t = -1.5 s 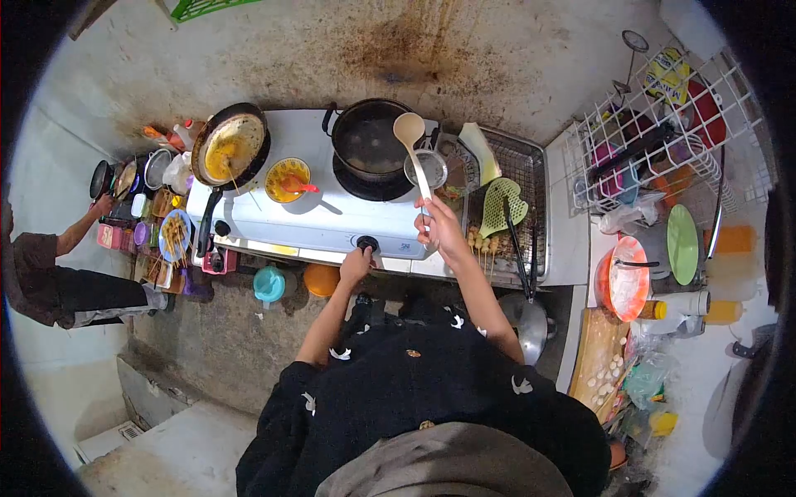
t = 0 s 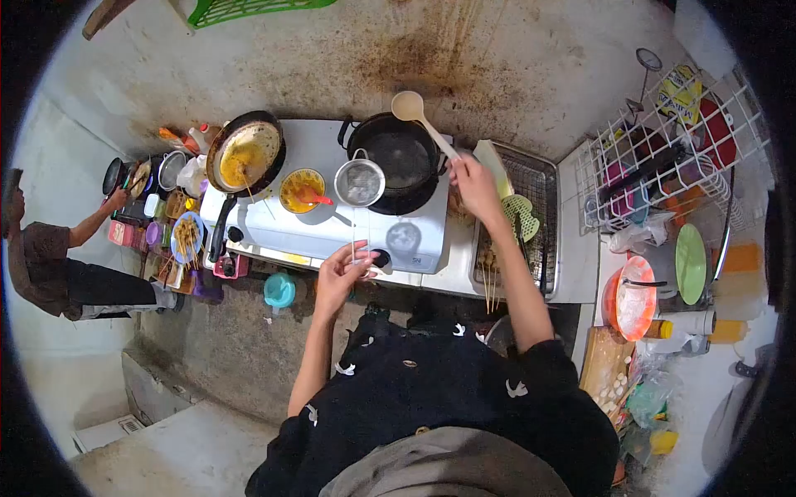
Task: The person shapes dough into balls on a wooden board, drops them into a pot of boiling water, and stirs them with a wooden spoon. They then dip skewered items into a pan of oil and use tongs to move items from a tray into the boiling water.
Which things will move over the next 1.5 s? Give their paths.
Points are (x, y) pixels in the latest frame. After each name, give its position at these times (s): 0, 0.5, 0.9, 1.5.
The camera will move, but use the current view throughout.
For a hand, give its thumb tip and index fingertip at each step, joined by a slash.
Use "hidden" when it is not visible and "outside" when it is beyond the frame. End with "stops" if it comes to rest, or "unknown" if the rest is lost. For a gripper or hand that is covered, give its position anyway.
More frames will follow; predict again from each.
beige long-handled ladle spoon: (423, 122) (411, 158) (394, 172) (405, 150)
small metal mesh strainer: (359, 188) (343, 204) stops
left hand: (367, 261)/(366, 243) (356, 275)/(352, 256) stops
right hand: (456, 158)/(448, 166) (425, 157)/(428, 155) (408, 168)/(412, 163) (424, 155)/(427, 152)

